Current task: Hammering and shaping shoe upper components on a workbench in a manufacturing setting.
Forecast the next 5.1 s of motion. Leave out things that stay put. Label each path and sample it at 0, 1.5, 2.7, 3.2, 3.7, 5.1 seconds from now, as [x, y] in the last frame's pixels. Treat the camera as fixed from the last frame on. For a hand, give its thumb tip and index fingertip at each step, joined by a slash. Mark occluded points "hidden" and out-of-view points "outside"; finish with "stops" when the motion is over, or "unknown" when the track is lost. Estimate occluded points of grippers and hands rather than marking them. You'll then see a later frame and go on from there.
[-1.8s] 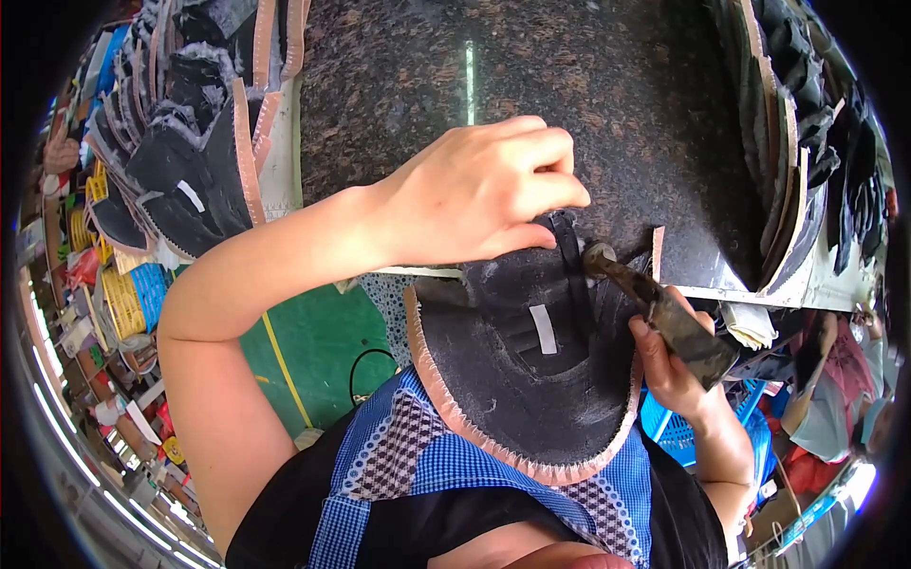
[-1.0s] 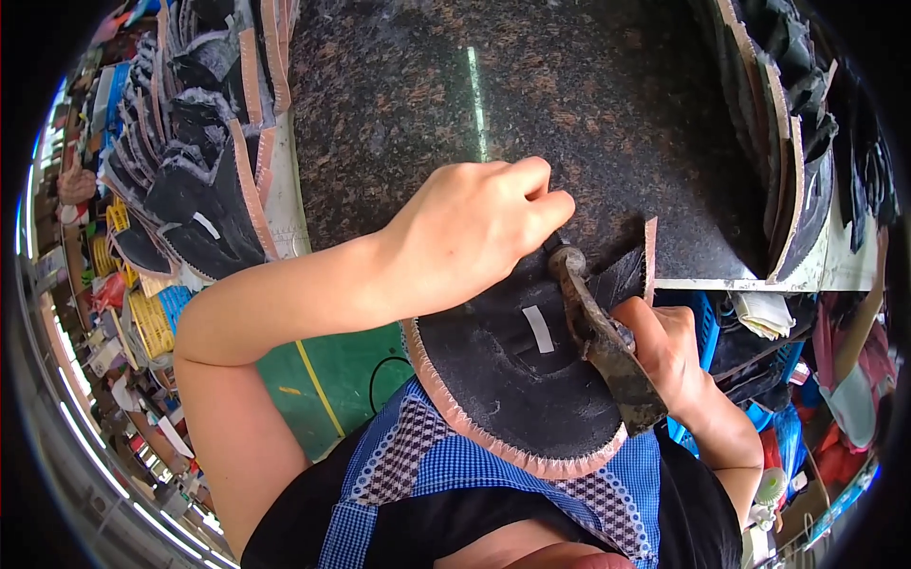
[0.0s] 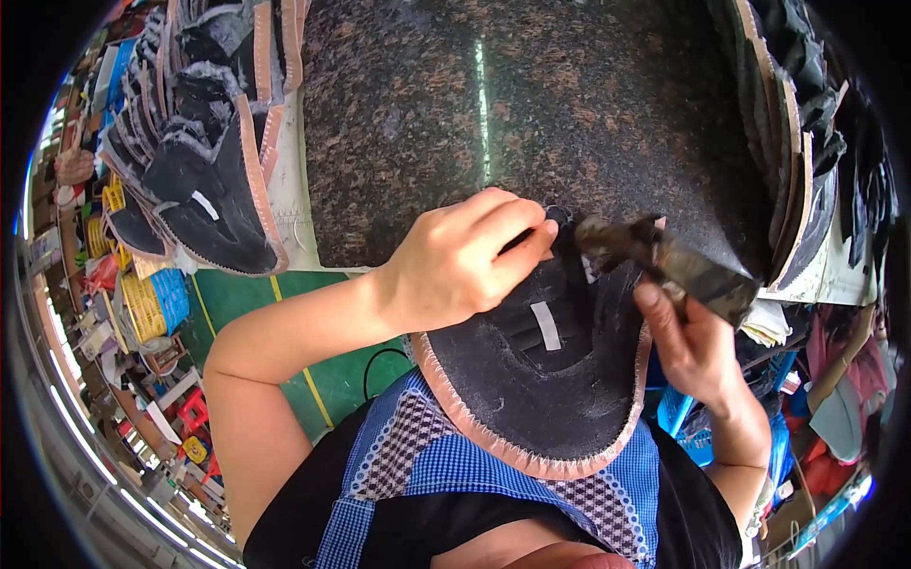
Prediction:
metal cobbler's hammer: [666, 262] [603, 325] [654, 276] [670, 280] [746, 249] [662, 229]
left hand: [534, 252]/[547, 231] [560, 221]/[570, 195] [530, 238]/[538, 217] [524, 244]/[532, 221] [524, 244]/[531, 228] [522, 235]/[537, 213]
right hand: [631, 303]/[630, 270] [615, 336]/[625, 317] [635, 298]/[638, 277] [631, 304]/[639, 273] [659, 296]/[669, 271] [647, 268]/[637, 239]

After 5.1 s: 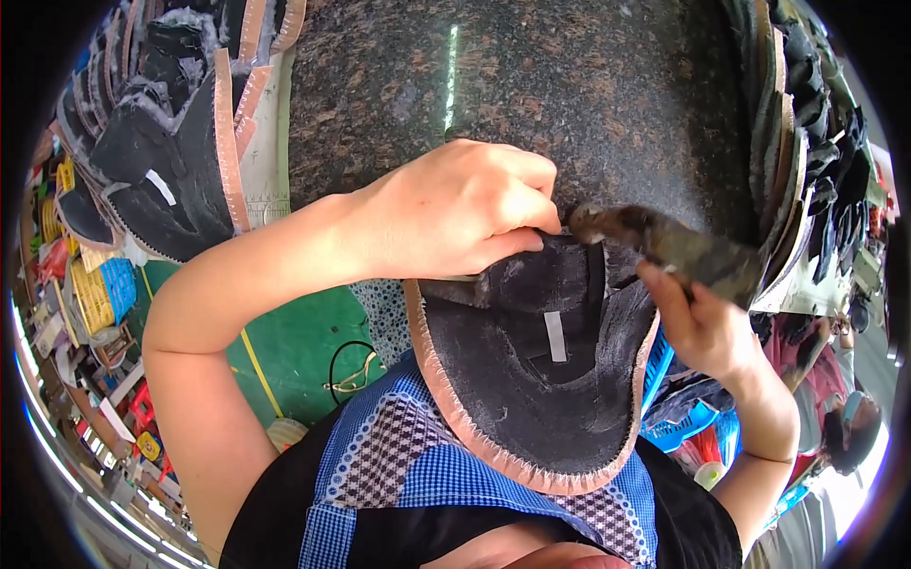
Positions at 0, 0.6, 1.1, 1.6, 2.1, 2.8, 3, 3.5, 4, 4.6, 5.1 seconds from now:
metal cobbler's hammer: [669, 248] [689, 256] [668, 263] [620, 284] [630, 283] [660, 275] [605, 274] [736, 177] [728, 261] [707, 339] [809, 329]
black shoe upper with pink trim: [541, 363] [541, 368] [547, 366] [554, 369] [560, 367] [560, 363] [558, 364] [543, 346] [846, 171] [768, 261] [760, 308]
left hand: [534, 242]/[553, 221] [510, 248]/[517, 230] [489, 259]/[498, 234] [491, 261]/[490, 240] [490, 264]/[488, 245] [491, 273]/[490, 255] [491, 278]/[491, 263] [516, 292]/[513, 268] unknown
right hand: [650, 282]/[646, 255] [648, 295]/[648, 270] [617, 283]/[620, 280] [606, 284]/[614, 278] [591, 285]/[607, 276] [597, 287]/[603, 264] [608, 292]/[606, 265] [714, 202]/[700, 233] [671, 246]/[664, 237] [669, 364]/[666, 370] [800, 339]/[779, 339]

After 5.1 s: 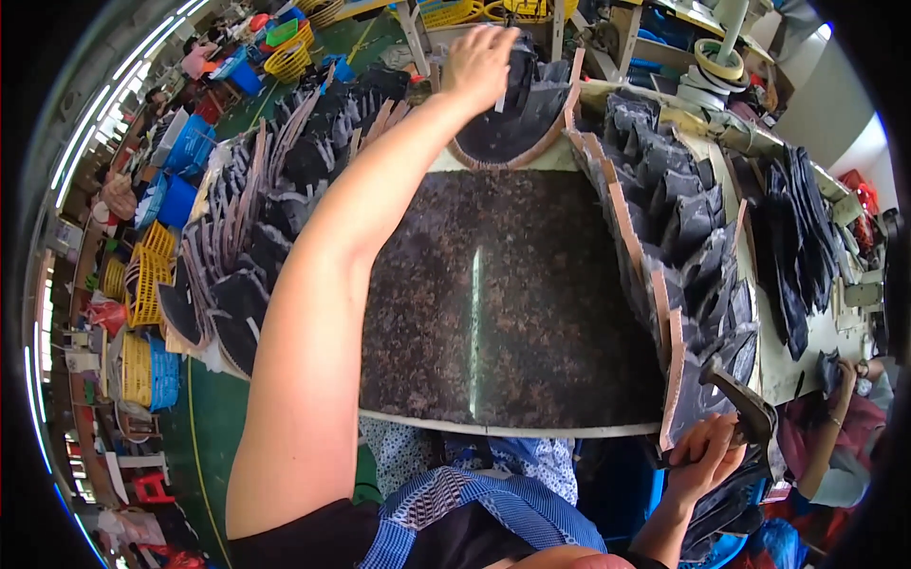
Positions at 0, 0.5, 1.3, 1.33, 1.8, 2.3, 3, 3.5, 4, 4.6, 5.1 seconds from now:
metal cobbler's hammer: [743, 405] [761, 209] [540, 141] [546, 140] [612, 120] [601, 379] [649, 444] [565, 420] [568, 420] [569, 400] [553, 421]
black shoe upper with pink trim: [510, 114] [500, 111] [326, 343] [309, 311] [292, 304] stops
black shoe upper with pink trim: hidden hidden [485, 249] [486, 249] [485, 311] [477, 469] [472, 478] [467, 469] stops
left hand: [514, 68]/[525, 39] [473, 76]/[477, 59] [268, 292]/[256, 264] [263, 268]/[250, 234] [449, 262]/[458, 204] [453, 394]/[475, 358] [486, 393]/[495, 383] [476, 390]/[482, 380] [470, 398]/[474, 384] [465, 400]/[472, 387] [462, 408]/[468, 392]
right hand: [734, 419]/[712, 429] [745, 244]/[738, 261] [516, 198]/[537, 185] [523, 197]/[544, 184] [597, 198]/[597, 210] [561, 436]/[570, 402] [605, 465]/[602, 455] [549, 440]/[548, 424] [547, 438]/[549, 420] [544, 430]/[552, 419] [545, 428]/[545, 419]

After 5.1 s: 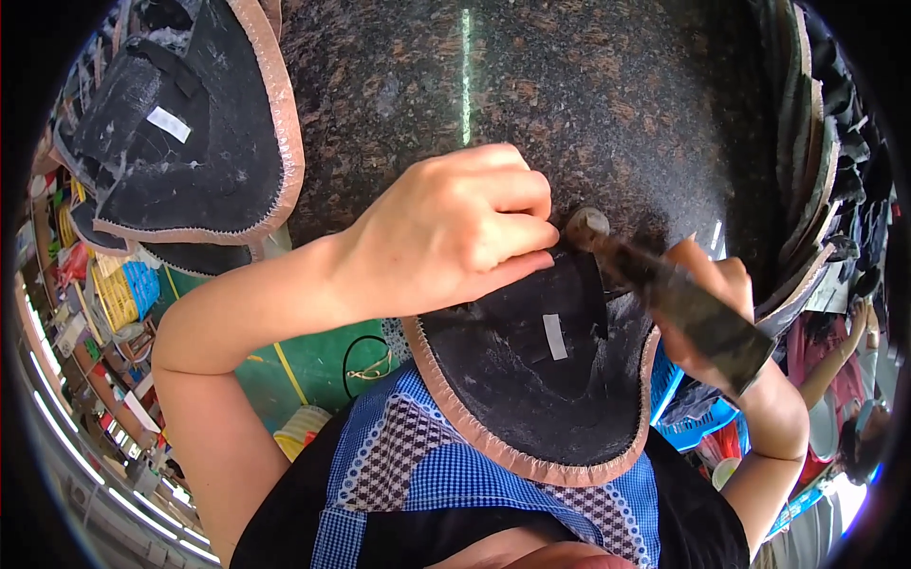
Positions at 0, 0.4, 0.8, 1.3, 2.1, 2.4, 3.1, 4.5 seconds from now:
metal cobbler's hammer: [669, 293] [679, 259] [652, 301] [640, 303] [624, 290] [651, 247] [625, 291] [771, 122]
black shoe upper with pink trim: [544, 363] [551, 362] [555, 351] [559, 354] [581, 356] [589, 355] [596, 351] [576, 319]
left hand: [525, 257]/[540, 234] [519, 261]/[534, 243] [525, 234]/[540, 209] [505, 241]/[521, 226] [487, 263]/[489, 238] [485, 261]/[475, 236] [491, 263]/[482, 244] [530, 266]/[521, 222]
right hand: [655, 301]/[657, 286] [658, 296]/[656, 270] [664, 295]/[667, 276] [656, 295]/[657, 272] [611, 291]/[623, 269] [608, 276]/[627, 266] [610, 289]/[613, 274] [755, 157]/[741, 202]

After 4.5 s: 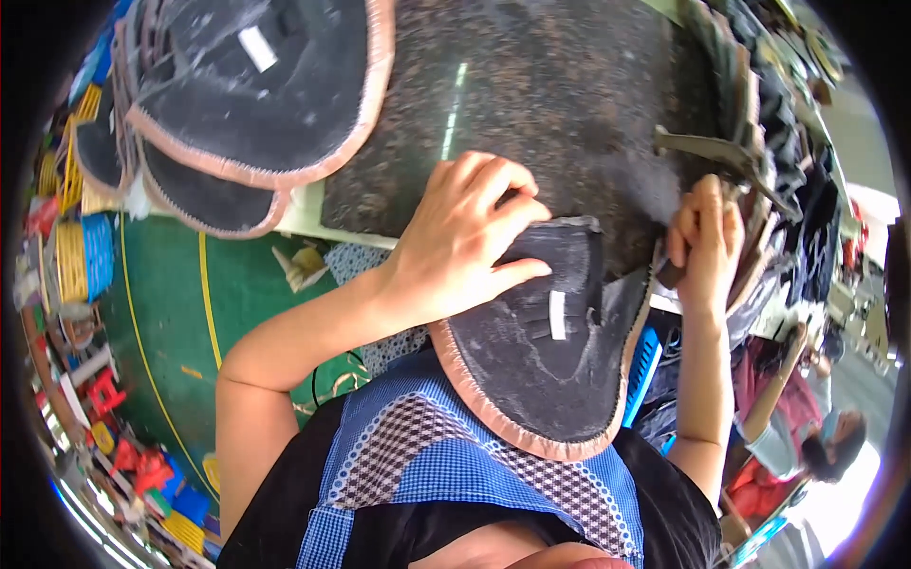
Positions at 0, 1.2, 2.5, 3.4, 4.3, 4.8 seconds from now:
metal cobbler's hammer: [723, 156] [705, 184] [718, 157] [701, 154] [687, 234] [697, 214]
black shoe upper with pink trim: [263, 74] [263, 74] [263, 74] [263, 19] [512, 302] [529, 295]
black shoe upper with pink trim: [547, 341] [749, 304] stops
right hand: [711, 182]/[700, 217] [683, 207]/[672, 221] [693, 180]/[690, 201] [671, 178]/[667, 192] [635, 291]/[624, 250] [661, 274]/[640, 236]

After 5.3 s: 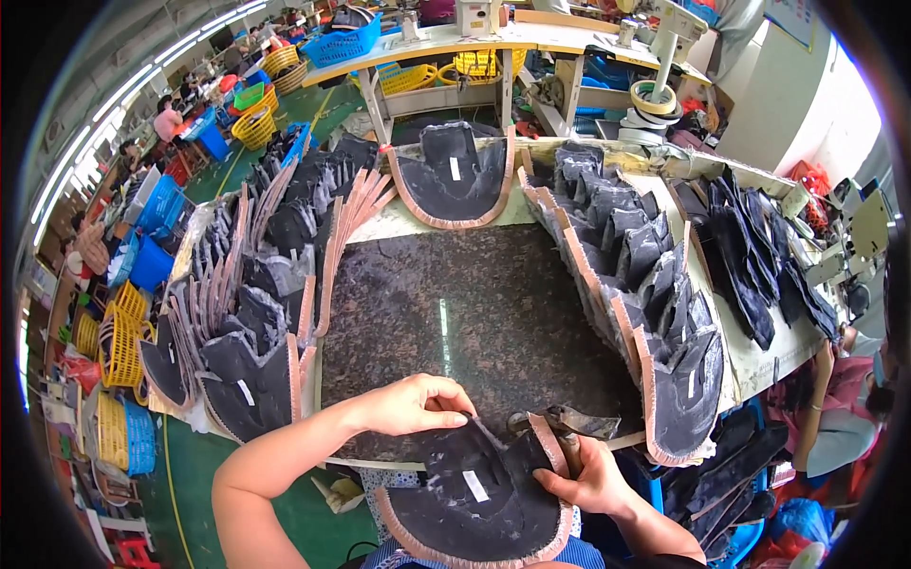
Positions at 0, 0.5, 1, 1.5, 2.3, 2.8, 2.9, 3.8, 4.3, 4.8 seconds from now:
metal cobbler's hammer: [572, 424] [603, 416] [549, 442] [521, 453] [516, 442] [516, 449] [527, 453] [557, 436] [545, 432] [567, 409]
left hand: [466, 421]/[474, 417] [463, 425]/[468, 418] [464, 409]/[470, 399] [473, 417]/[473, 409] [472, 412]/[473, 404] [471, 425]/[472, 416] [466, 424]/[469, 415] [455, 420]/[455, 409] [449, 426]/[452, 411] [451, 440]/[455, 423]
right hand: [539, 481]/[548, 452] [578, 443]/[578, 433] [539, 469]/[532, 444] [528, 477]/[523, 461] [530, 467]/[522, 447] [528, 476]/[526, 453] [534, 475]/[531, 458] [544, 447]/[535, 432] [522, 446]/[531, 431] [538, 436]/[533, 418]

